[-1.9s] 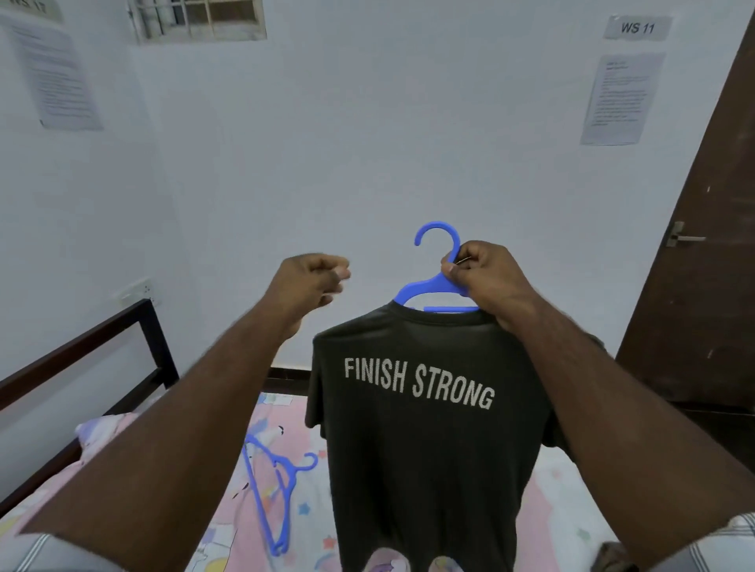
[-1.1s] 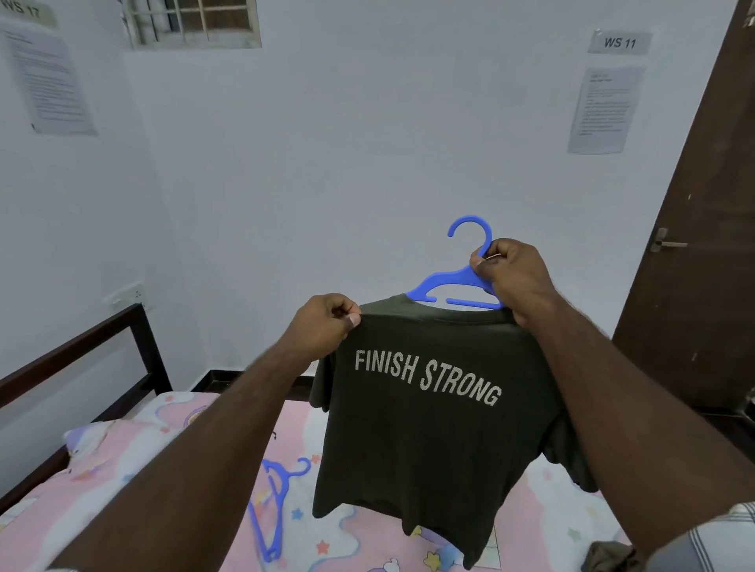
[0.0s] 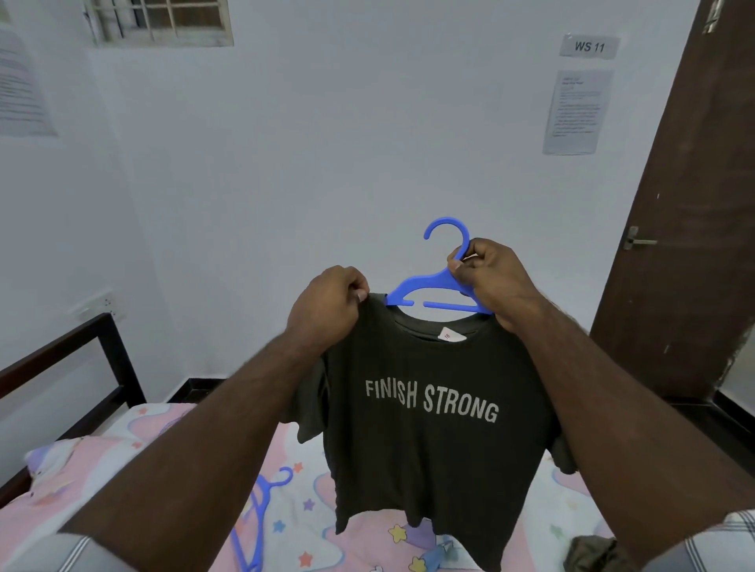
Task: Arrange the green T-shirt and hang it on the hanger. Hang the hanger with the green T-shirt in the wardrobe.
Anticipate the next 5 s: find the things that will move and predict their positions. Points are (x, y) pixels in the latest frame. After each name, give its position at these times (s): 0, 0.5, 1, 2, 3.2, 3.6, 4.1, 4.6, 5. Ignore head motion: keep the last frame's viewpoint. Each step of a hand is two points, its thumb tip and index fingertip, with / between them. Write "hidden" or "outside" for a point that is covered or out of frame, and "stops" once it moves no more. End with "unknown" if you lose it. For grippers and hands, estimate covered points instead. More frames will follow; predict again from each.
dark green "FINISH STRONG" T-shirt: (431, 419) (416, 433) (389, 424) (430, 431) outside outside hidden hidden hidden
blue plastic hanger: (442, 281) (430, 283) (381, 266) (415, 259) (56, 309) outside hidden hidden hidden
left hand: (351, 292)/(363, 295) (374, 296)/(380, 299) (324, 285)/(334, 287) (312, 304)/(319, 303) outside unknown
right hand: (450, 259)/(450, 262) (438, 264)/(436, 262) (518, 335)/(511, 322) (490, 293)/(480, 288) (306, 354)/(291, 291) (152, 412)/(120, 349) outside unknown

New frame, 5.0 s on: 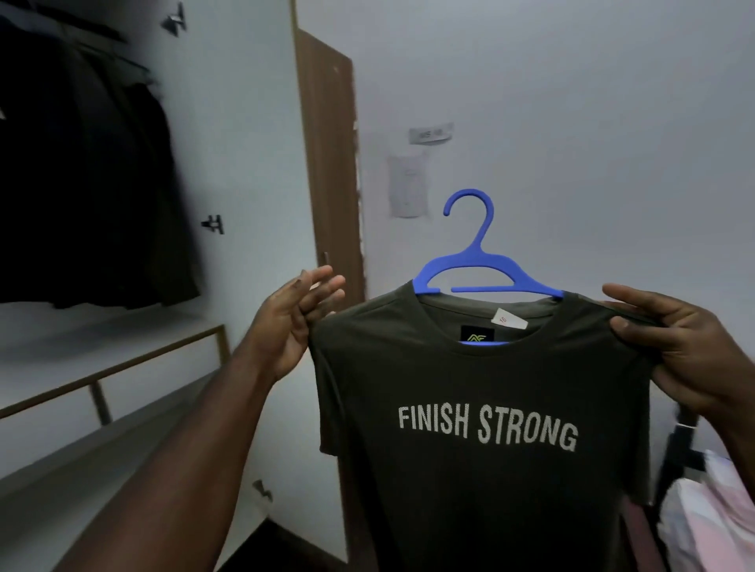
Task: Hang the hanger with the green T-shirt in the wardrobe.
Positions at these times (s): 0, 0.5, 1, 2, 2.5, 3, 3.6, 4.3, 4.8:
dark green "FINISH STRONG" T-shirt: (486, 448) (311, 437) (232, 389) (92, 346) (87, 291) (40, 241) outside outside outside
blue plastic hanger: (474, 257) (262, 260) (185, 230) (40, 213) (38, 179) outside outside outside outside
left hand: (307, 273)/(329, 274) (167, 326)/(180, 289) (59, 304)/(62, 258) outside outside outside outside outside outside
right hand: (620, 330)/(604, 292) (420, 314)/(412, 284) (297, 264)/(302, 244) (162, 242)/(153, 224) (142, 210)/(135, 196) (95, 168)/(89, 153) (3, 111)/(2, 97) outside outside

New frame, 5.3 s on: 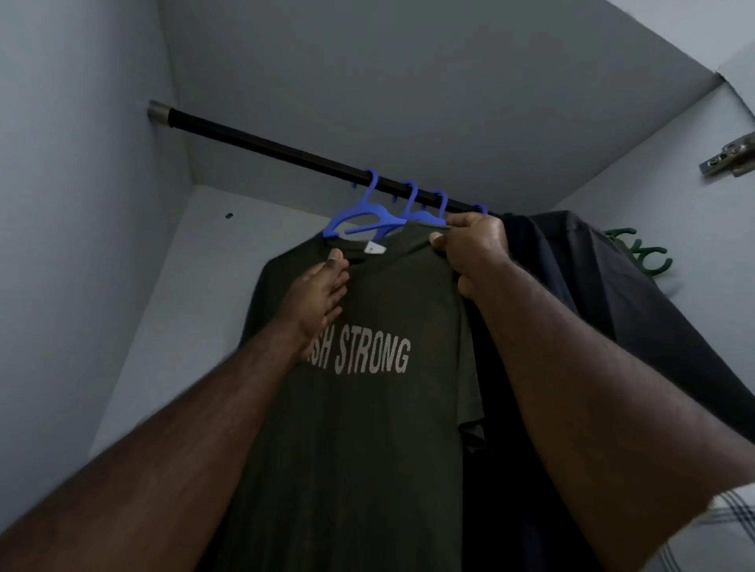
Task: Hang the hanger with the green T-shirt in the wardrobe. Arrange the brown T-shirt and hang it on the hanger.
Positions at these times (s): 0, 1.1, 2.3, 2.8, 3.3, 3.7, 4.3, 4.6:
dark green "FINISH STRONG" T-shirt: (360, 395) (359, 467) hidden hidden hidden hidden hidden hidden
blue plastic hanger: (365, 209) (401, 200) hidden hidden hidden hidden hidden hidden
left hand: (341, 255)/(348, 260) (577, 374)/(519, 311) unknown
right hand: (429, 237)/(448, 219) (656, 379)/(672, 272) unknown

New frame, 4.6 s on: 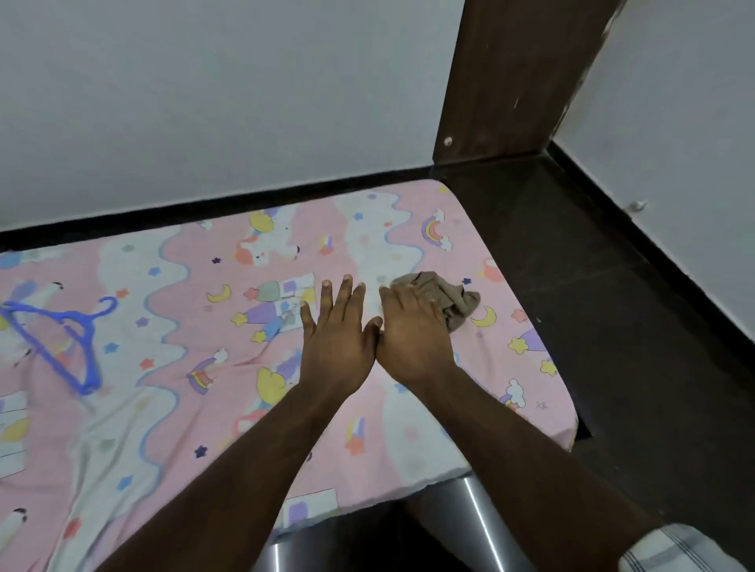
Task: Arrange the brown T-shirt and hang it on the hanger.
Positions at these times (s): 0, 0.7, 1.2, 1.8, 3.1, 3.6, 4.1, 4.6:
brown T-shirt with orange print: (442, 298) (429, 297) (412, 284) (246, 337) (238, 332) (258, 340) (245, 324) (193, 272)
left hand: (372, 314)/(361, 285) (419, 302)/(416, 285) (363, 284)/(370, 287) (168, 378)/(171, 375) (151, 314)/(151, 312) (221, 329)/(221, 323) (172, 302)/(178, 298) (72, 235)/(75, 232)
right hand: (382, 326)/(388, 296) (434, 295)/(437, 283) (377, 294)/(374, 292) (204, 371)/(203, 373) (252, 272)/(250, 270) (252, 292)/(255, 295) (260, 269)/(255, 269) (215, 198)/(203, 195)

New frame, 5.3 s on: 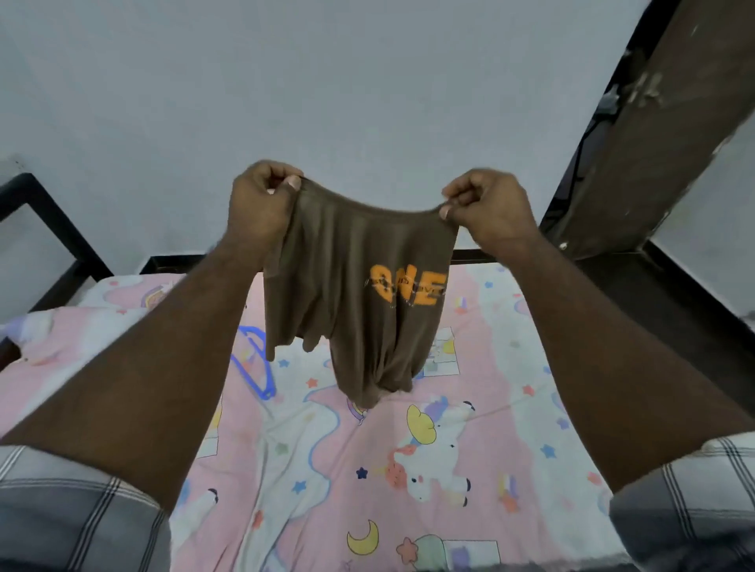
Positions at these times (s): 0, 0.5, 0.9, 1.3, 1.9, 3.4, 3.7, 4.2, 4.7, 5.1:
blue plastic hanger: (254, 360) (254, 360) (254, 360) (254, 360) (254, 360) (251, 345) (288, 328) (340, 318) (309, 321) (301, 328)
brown T-shirt with orange print: (363, 289) (358, 413) (356, 427) (353, 433) (355, 425) (345, 410) (345, 410) (345, 410) (359, 411) (362, 423)
left hand: (292, 181)/(300, 178) (321, 408)/(324, 409) (318, 450)/(322, 450) (332, 473)/(323, 468) (313, 387)/(316, 387) (255, 368)/(255, 373) (291, 358)/(290, 352) (339, 358)/(340, 354) (330, 354)/(327, 349) (330, 359)/(326, 356)
right hand: (444, 214)/(445, 198) (409, 435)/(399, 433) (397, 444)/(396, 452) (371, 450)/(376, 453) (382, 369)/(380, 374) (286, 374)/(288, 375) (311, 338)/(309, 343) (354, 325)/(352, 326) (372, 359)/(368, 359) (375, 374)/(373, 375)

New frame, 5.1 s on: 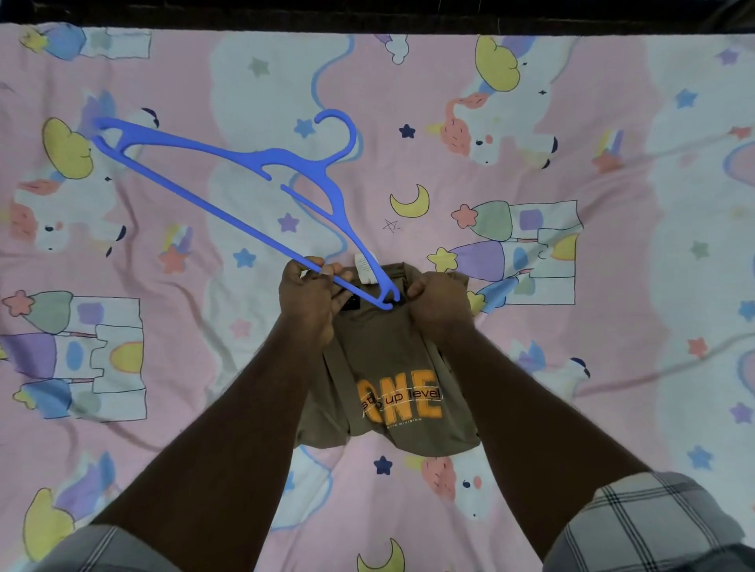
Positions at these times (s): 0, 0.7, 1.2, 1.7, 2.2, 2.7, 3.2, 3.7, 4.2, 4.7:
blue plastic hanger: (269, 195) (282, 201) (356, 233) (347, 224) (358, 234) (373, 251) (373, 252) (375, 252) (393, 269) (397, 272)
brown T-shirt with orange print: (387, 372) (384, 370) (373, 369) (362, 362) (361, 367) (369, 365) (358, 364) (356, 361) (357, 361) (372, 360)
left hand: (330, 271)/(323, 262) (345, 274)/(342, 267) (317, 285)/(321, 293) (317, 280)/(316, 293) (299, 280)/(301, 288) (284, 272)/(290, 280) (280, 279)/(285, 280) (273, 266)/(278, 271) (267, 256)/(272, 265) (304, 259)/(305, 264)
right hand: (417, 300)/(413, 296) (416, 283)/(414, 279) (403, 258)/(401, 254) (326, 254)/(322, 245) (352, 271)/(344, 261) (378, 296)/(374, 290) (319, 272)/(313, 269) (328, 279)/(320, 270) (354, 295)/(340, 298) (426, 243)/(442, 240)

